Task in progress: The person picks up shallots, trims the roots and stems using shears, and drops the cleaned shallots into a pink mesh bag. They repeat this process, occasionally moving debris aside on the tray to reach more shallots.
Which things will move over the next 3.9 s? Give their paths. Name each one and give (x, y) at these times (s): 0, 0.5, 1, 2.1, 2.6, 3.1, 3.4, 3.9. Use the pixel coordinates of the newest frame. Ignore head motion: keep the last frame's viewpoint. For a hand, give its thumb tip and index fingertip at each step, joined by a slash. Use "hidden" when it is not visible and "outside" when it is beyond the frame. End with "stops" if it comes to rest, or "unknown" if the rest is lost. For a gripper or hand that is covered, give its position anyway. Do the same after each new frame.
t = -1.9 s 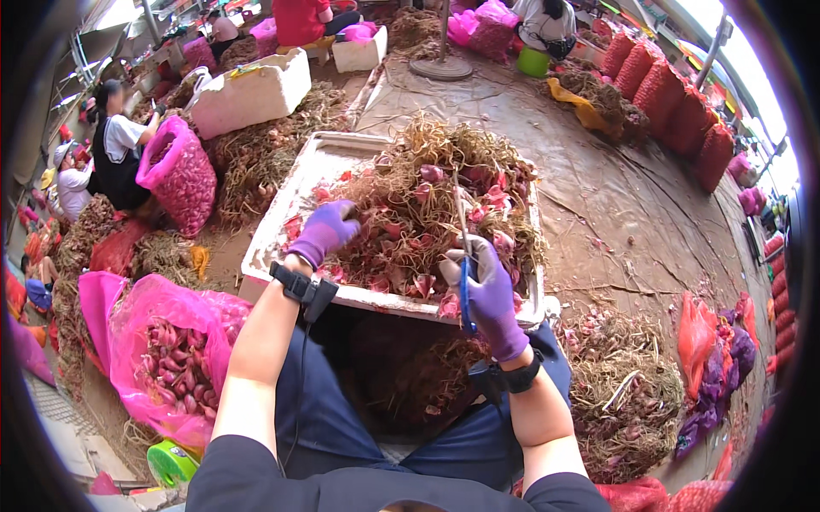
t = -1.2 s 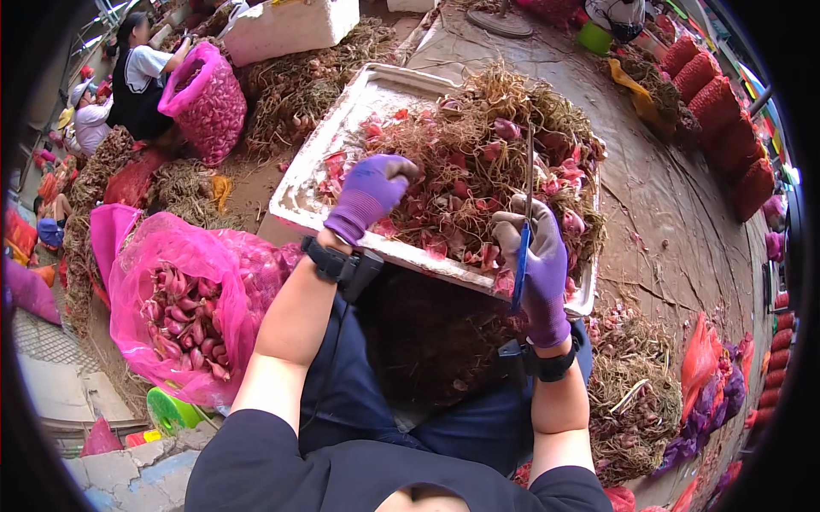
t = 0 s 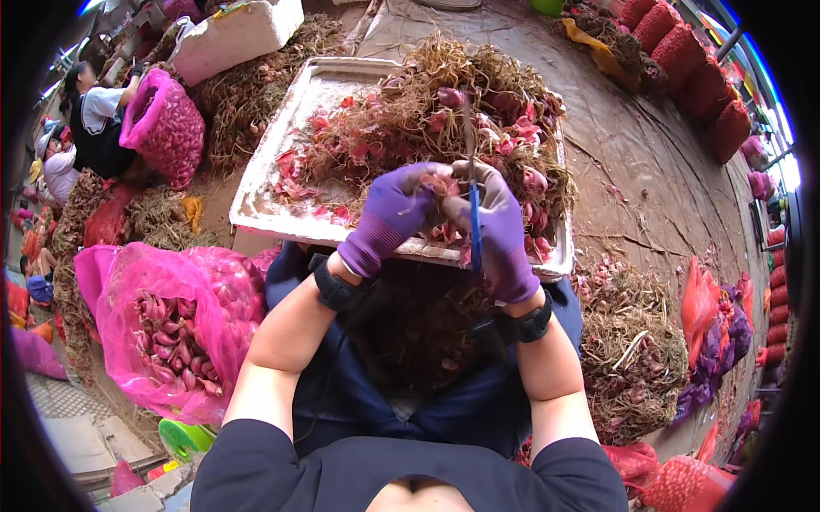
blue-handled shears: (473, 186) (493, 177) (504, 172) (510, 176) (502, 175) (503, 178) (502, 180) (513, 178)
small red shallot: (439, 186) (461, 183) (453, 180) (465, 196) (458, 197) (454, 189) stops
left hand: (433, 181)/(439, 163) (449, 199)/(453, 166) (448, 200)/(447, 155) (458, 211)/(465, 181) (447, 199)/(460, 181) (454, 207)/(460, 175) (456, 212)/(459, 176) (455, 199)/(465, 179)
right hand: (449, 199)/(456, 169) (465, 194)/(472, 164) (470, 183)/(484, 162) (484, 185)/(484, 169) (477, 190)/(477, 169) (469, 190)/(480, 166) (469, 197)/(482, 169) (483, 195)/(491, 167)

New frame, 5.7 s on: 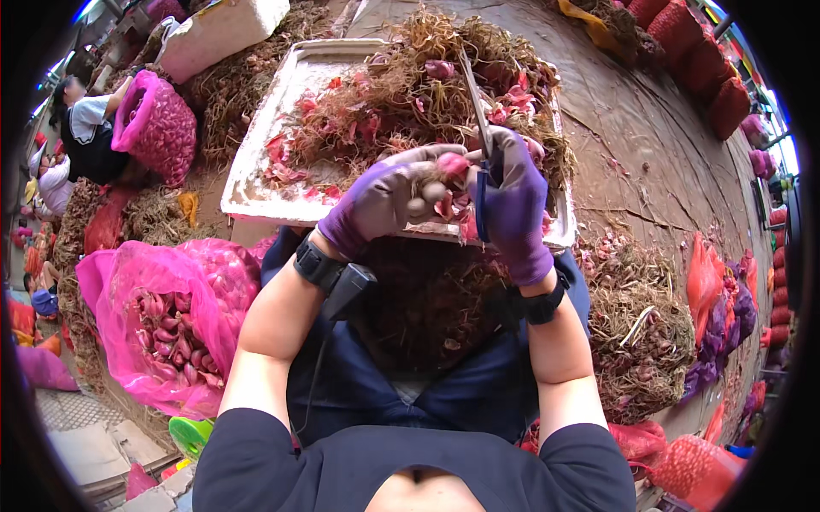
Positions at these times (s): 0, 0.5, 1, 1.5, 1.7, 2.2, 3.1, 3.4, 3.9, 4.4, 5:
blue-handled shears: (487, 151) (487, 154) (474, 152) (501, 146) (478, 149) (468, 162) (448, 165) (452, 167) (534, 141) (552, 154) (518, 141)
small red shallot: (452, 164) (452, 173) (405, 139) (417, 138) (442, 153) (439, 165) (392, 133) (399, 140) hidden hidden hidden
left hand: (426, 159)/(459, 156) (449, 185)/(457, 152) (392, 135)/(414, 132) (413, 142)/(435, 131) (431, 154)/(456, 138) (426, 163)/(433, 164) (365, 131)/(391, 133) (379, 134)/(398, 141) (430, 194)/(430, 205) (455, 255)/(444, 252) (140, 315)/(135, 321)
right hand: (469, 168)/(478, 134) (471, 172)/(478, 145) (446, 185)/(483, 150) (464, 161)/(474, 149) (443, 169)/(454, 141) (444, 179)/(458, 147) (430, 203)/(458, 162) (432, 200)/(461, 168) (489, 152)/(524, 118) (518, 152)/(533, 124) (485, 154)/(507, 124)

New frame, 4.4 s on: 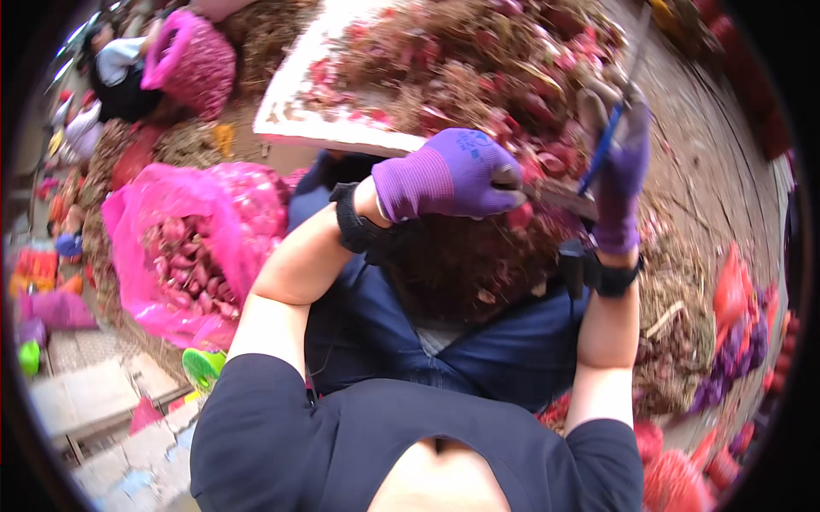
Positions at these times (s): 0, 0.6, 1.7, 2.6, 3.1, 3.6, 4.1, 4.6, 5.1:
blue-handled shears: (620, 108) (586, 85) (506, 97) (586, 78) (539, 112) (540, 109) (584, 86) (552, 101) (516, 125)
red shallot with roots: hidden hidden (395, 4) (469, 50) (481, 54) (481, 57) (516, 96) (514, 95) (447, 49)
left hand: (509, 194)/(496, 190) (160, 241)/(154, 248) (394, 9)/(402, 9) (458, 54)/(486, 47) (471, 56)/(494, 48) (480, 73)/(494, 52) (501, 103)/(517, 83) (497, 90)/(518, 67) (460, 57)/(450, 50)
right hand: (586, 97)/(602, 73) (552, 91)/(575, 67) (477, 113)/(499, 93) (563, 79)/(553, 69) (508, 129)/(524, 119) (509, 116)/(536, 117) (545, 88)/(554, 76) (539, 94)/(521, 87) (483, 161)/(518, 123)

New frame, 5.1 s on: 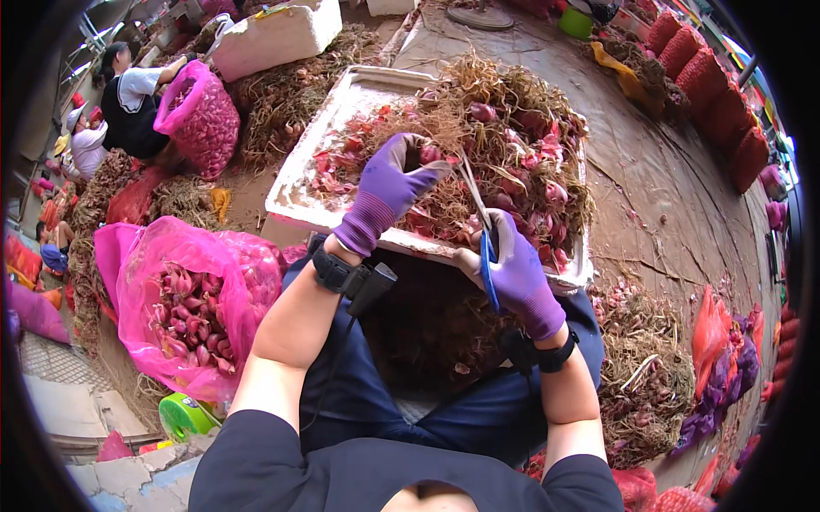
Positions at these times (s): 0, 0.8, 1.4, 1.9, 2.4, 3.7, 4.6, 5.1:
blue-handled shears: (484, 220) (499, 215) (524, 202) (528, 200) (525, 198) (521, 216) (560, 207) (545, 202)
red shallot with roots: (430, 155) (449, 175) (481, 211) (483, 209) (501, 204) (498, 218) hidden hidden
clump of dry roots and skins: hidden hidden hidden hidden hidden (400, 138) (400, 138) (360, 125)
left hand: (441, 163)/(433, 155) (453, 195)/(455, 165) (489, 214)/(491, 220) (482, 208)/(489, 211) (481, 202)/(493, 186) (495, 246)/(504, 218) (395, 137)/(373, 112) (342, 121)/(348, 112)
right hand: (456, 252)/(486, 217) (473, 229)/(486, 233) (494, 211)/(511, 183) (495, 213)/(515, 183) (494, 206)/(507, 185) (520, 212)/(489, 201) (541, 205)/(532, 199) (521, 207)/(518, 198)

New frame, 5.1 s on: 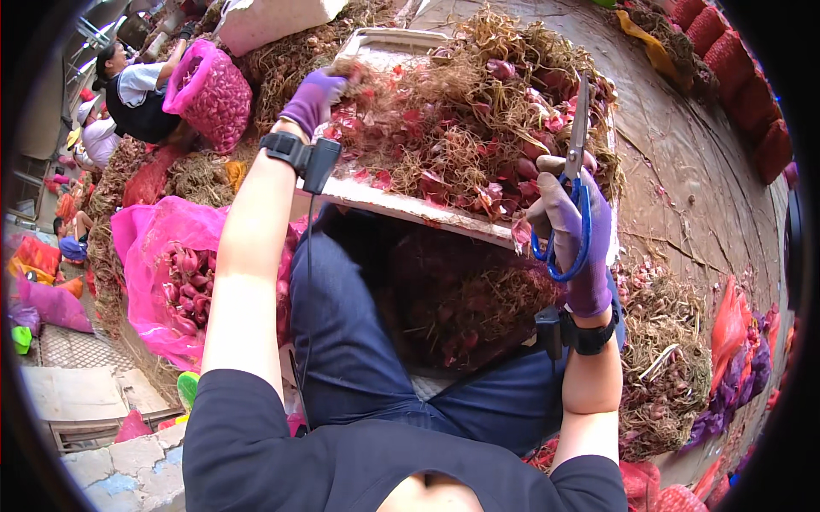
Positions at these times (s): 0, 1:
blue-handled shears: (571, 173) (597, 191)
left hand: (347, 85)/(353, 75) (487, 289)/(489, 255)
right hand: (544, 177)/(540, 167) (573, 194)/(567, 181)

